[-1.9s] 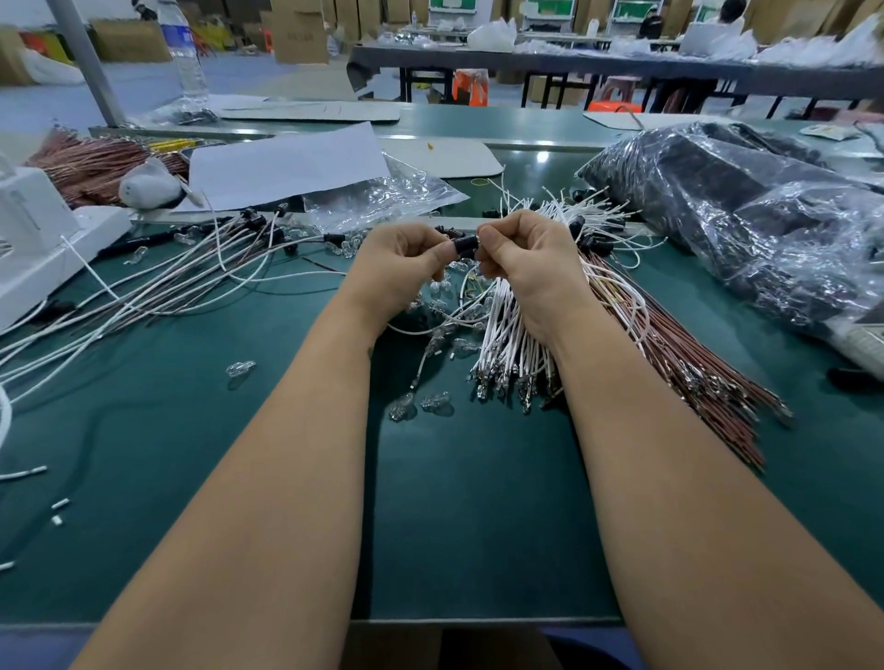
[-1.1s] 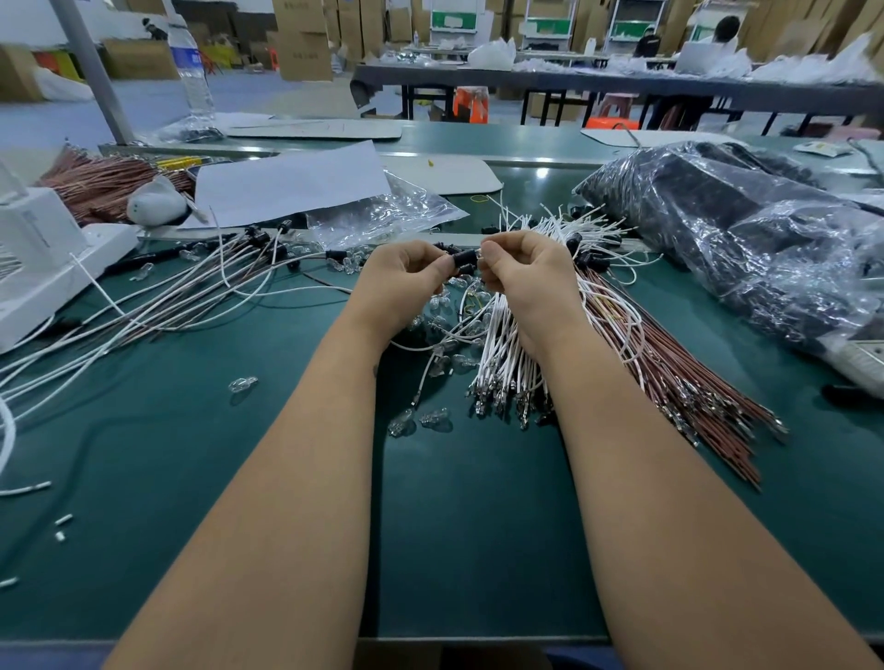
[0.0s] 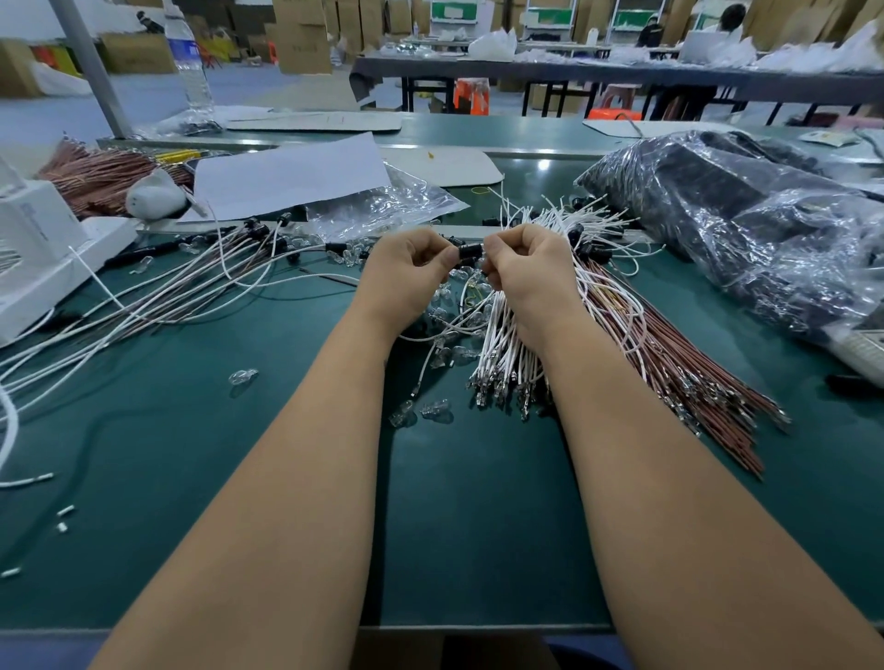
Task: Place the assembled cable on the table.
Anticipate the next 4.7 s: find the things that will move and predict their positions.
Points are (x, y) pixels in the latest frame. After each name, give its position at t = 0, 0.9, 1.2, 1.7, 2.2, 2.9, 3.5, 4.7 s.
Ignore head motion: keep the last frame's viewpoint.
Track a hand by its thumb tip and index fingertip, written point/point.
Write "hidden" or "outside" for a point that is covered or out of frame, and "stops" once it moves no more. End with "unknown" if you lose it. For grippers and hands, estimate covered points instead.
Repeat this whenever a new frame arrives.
assembled cable with black socket: (470, 251) (471, 235) (476, 230) (490, 203) (292, 124) hidden hidden hidden
left hand: (455, 254)/(455, 263) (458, 240)/(463, 246) (457, 234)/(461, 244) (379, 189)/(386, 195) (173, 124)/(199, 136) (366, 227)/(385, 200) (455, 223)/(485, 216) (422, 240)/(416, 249)
right hand: (488, 241)/(488, 247) (490, 228)/(478, 233) (495, 228)/(493, 226) (514, 223)/(514, 210) (485, 234)/(474, 231) (531, 279)/(537, 286) (503, 230)/(490, 230) (496, 249)/(478, 251)

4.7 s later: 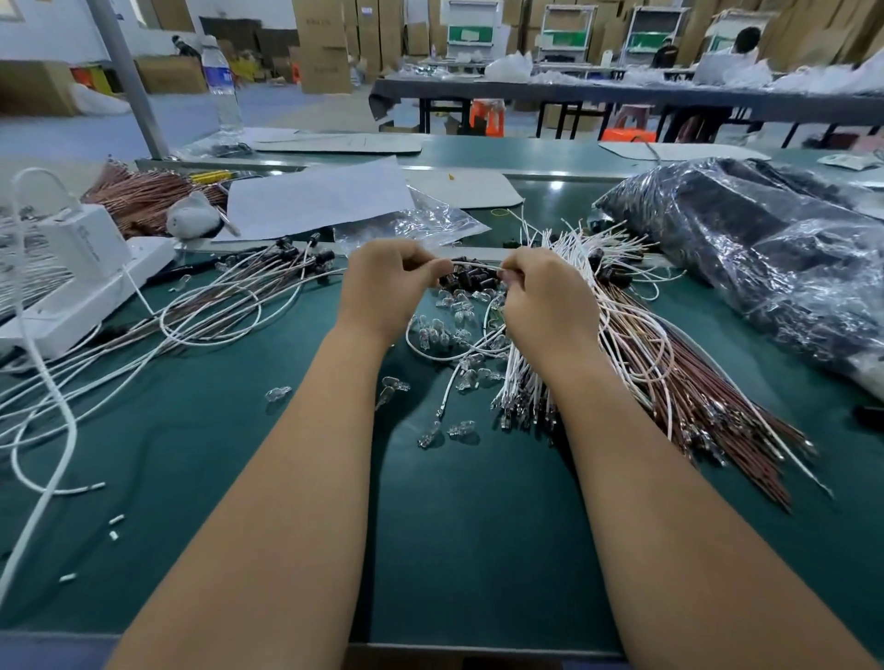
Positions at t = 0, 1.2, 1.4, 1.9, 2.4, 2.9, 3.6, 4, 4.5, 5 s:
black lamp socket: hidden (471, 268) (444, 253) (451, 255) (473, 272) (484, 270) (483, 273) (505, 267) (501, 270) (482, 268)
white wire: (677, 329) (677, 322) (676, 321) (678, 320) (672, 320) (651, 315) (483, 267) (434, 256) (339, 301) (312, 339)
left hand: (449, 264)/(442, 273) (450, 282)/(469, 271) (440, 262)/(441, 248) (445, 268)/(450, 249) (468, 291)/(472, 265) (446, 264)/(465, 250) (454, 261)/(474, 250) (387, 266)/(408, 244) (438, 262)/(445, 266) (467, 270)/(471, 271)
right hand: (520, 274)/(502, 275) (491, 267)/(480, 261) (504, 261)/(489, 248) (508, 261)/(491, 253) (496, 273)/(483, 255) (499, 273)/(492, 271) (497, 266)/(493, 264) (506, 267)/(505, 269) (500, 273)/(496, 272) (494, 270)/(488, 257)

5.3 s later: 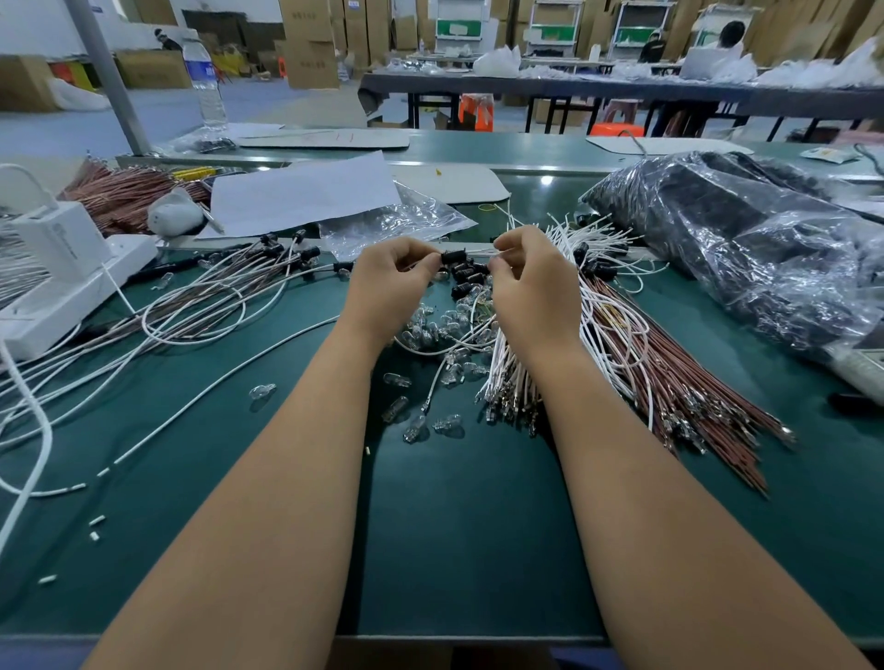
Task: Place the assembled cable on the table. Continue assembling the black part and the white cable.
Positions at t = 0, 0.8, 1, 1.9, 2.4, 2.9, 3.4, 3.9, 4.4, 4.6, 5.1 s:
black lamp socket: (453, 257) (460, 251) (454, 251) (477, 251) (479, 250) (487, 263) (491, 267) (490, 266) (450, 258) (460, 261) (461, 260)
white wire: (290, 338) (290, 339) (282, 338) (243, 353) (248, 352) (253, 351) (259, 349) (253, 352) (242, 343) stops
brown wire: hidden hidden hidden hidden hidden hidden hidden (707, 358) (646, 325) stops
left hand: (436, 258)/(442, 261) (444, 259)/(449, 253) (437, 260)/(443, 252) (460, 258)/(467, 241) (465, 256)/(468, 250) (471, 262)/(475, 262) (474, 266)/(478, 267) (473, 265)/(478, 266) (433, 257)/(440, 256) (442, 261)/(449, 260) (445, 262)/(447, 262)
right hand: (497, 254)/(494, 244) (501, 245)/(492, 243) (493, 246)/(488, 246) (487, 246)/(482, 241) (662, 266)/(645, 248) (643, 304)/(637, 300) (634, 283)/(615, 289) (644, 201)/(634, 184) (512, 247)/(501, 244) (497, 254)/(486, 254) (501, 258)/(487, 256)

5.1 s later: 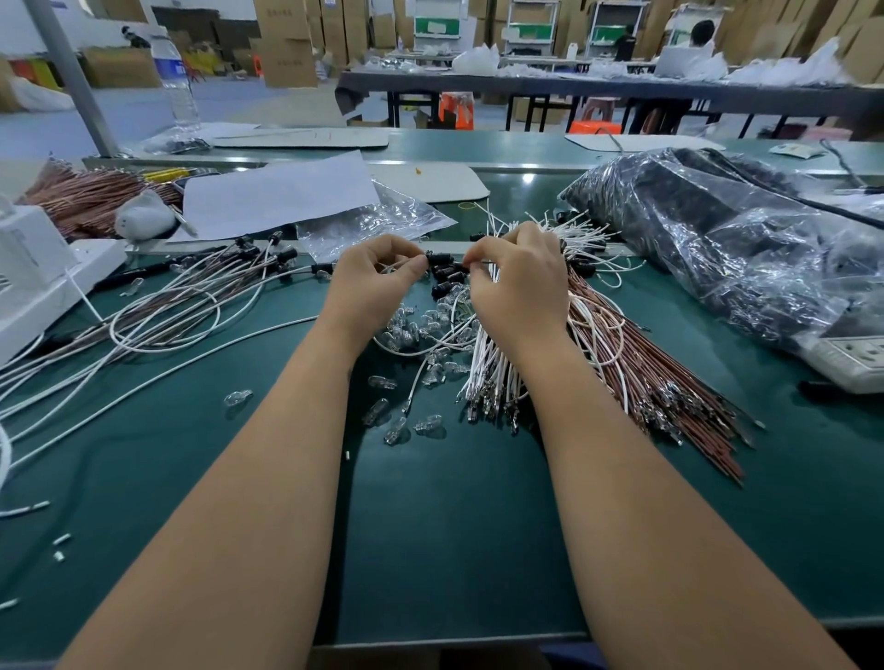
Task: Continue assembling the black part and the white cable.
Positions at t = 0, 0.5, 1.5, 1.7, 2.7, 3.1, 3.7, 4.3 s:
black lamp socket: (439, 260) (445, 264) (470, 256) (470, 258) (434, 249) (438, 254) (451, 261) (453, 256)
white wire: (221, 345) (223, 345) (261, 316) (260, 312) (225, 344) (225, 345) (227, 353) (227, 357)
brown wire: (624, 321) (625, 321) (434, 255) (413, 254) (398, 262) (402, 268) (313, 322) (309, 323)
left hand: (423, 262)/(425, 263) (432, 266)/(435, 265) (399, 256)/(405, 255) (365, 264)/(371, 243) (416, 263)/(432, 267) (420, 269)/(434, 261) (437, 268)/(436, 280) (437, 268)/(439, 278)
right hand: (480, 257)/(466, 256) (502, 259)/(477, 258) (477, 255)/(472, 244) (477, 258)/(472, 247) (488, 267)/(470, 253) (477, 245)/(471, 248) (478, 251)/(470, 249) (475, 252)/(473, 248)

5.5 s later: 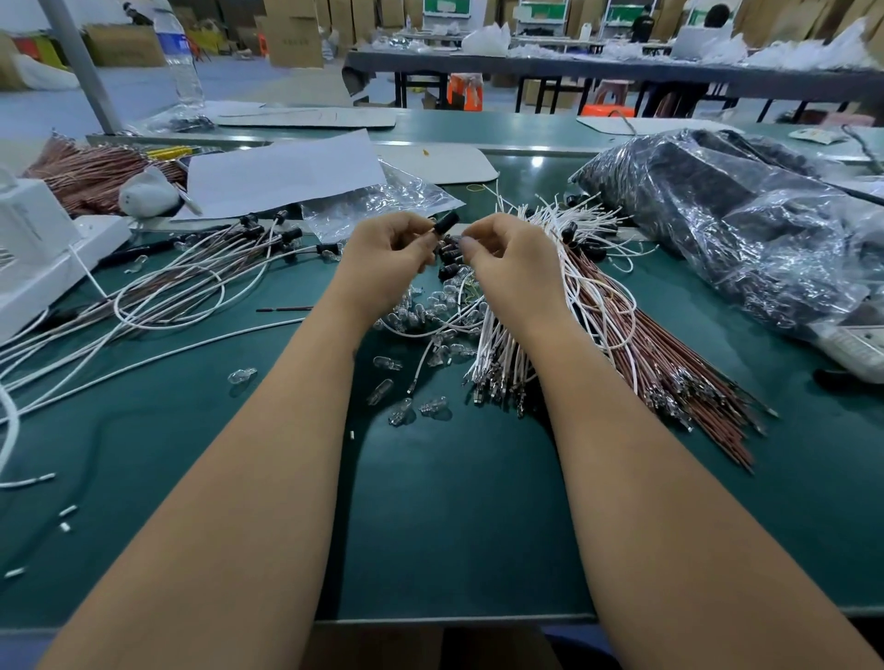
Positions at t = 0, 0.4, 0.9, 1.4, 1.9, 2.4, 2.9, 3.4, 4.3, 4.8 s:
black lamp socket: (446, 222) (429, 236) (438, 240) (453, 245) (456, 247) (450, 253) stops
small clear bulb: hidden (437, 301) (446, 271) (483, 227) (471, 240) hidden hidden hidden (468, 245) (468, 249)
left hand: (432, 239)/(440, 240) (415, 248)/(420, 254) (423, 250)/(428, 259) (435, 252)/(443, 259) (438, 251)/(444, 261) (437, 253)/(437, 262) (441, 254)/(441, 260) (438, 258)/(439, 265) stops
right hand: (462, 240)/(459, 235) (435, 303)/(425, 291) (447, 271)/(438, 260) (485, 223)/(482, 227) (476, 234)/(474, 234) (468, 251)/(466, 248) (470, 251)/(468, 252) (465, 254)/(463, 256) (476, 233)/(476, 246) (471, 239)/(476, 245)

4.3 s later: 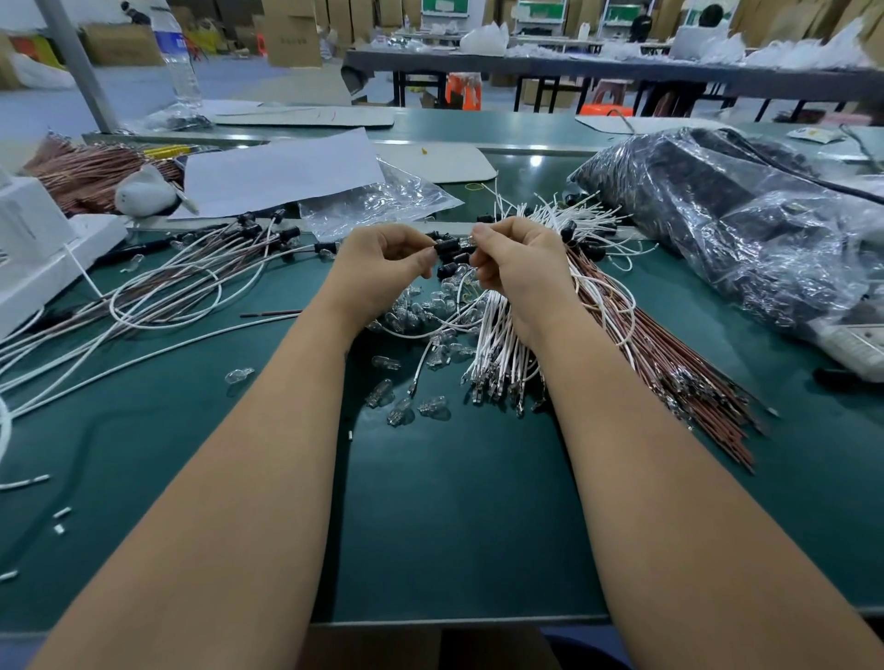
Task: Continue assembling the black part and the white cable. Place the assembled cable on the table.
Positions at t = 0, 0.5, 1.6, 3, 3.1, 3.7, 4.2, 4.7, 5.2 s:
black lamp socket: (447, 249) (452, 252) (453, 256) (471, 235) (463, 238) (432, 209) (438, 227) (451, 236) (455, 242)
white wire: (221, 332) (221, 331) (227, 332) (225, 337) (227, 336) (238, 319) (219, 312) stops
brown wire: (283, 312) (283, 313) (288, 312) (302, 315) (297, 316) (302, 295) (306, 277) stops
small clear bulb: (468, 243) (468, 248) hidden hidden (500, 235) (484, 230) (470, 225) (471, 233) hidden
left hand: (435, 252)/(440, 252) (436, 258)/(440, 257) (441, 262)/(444, 267) (460, 239)/(464, 243) (451, 244)/(456, 249) (430, 218)/(438, 210) (420, 233)/(430, 239) (433, 239)/(441, 243) (439, 245)/(440, 245)
right hand: (476, 232)/(477, 244) (472, 238)/(477, 244) (467, 246)/(477, 257) (493, 212)/(491, 221) (519, 213)/(512, 216) (482, 218)/(472, 212) (475, 227)/(475, 226) (476, 226)/(479, 235) (473, 229)/(472, 238)

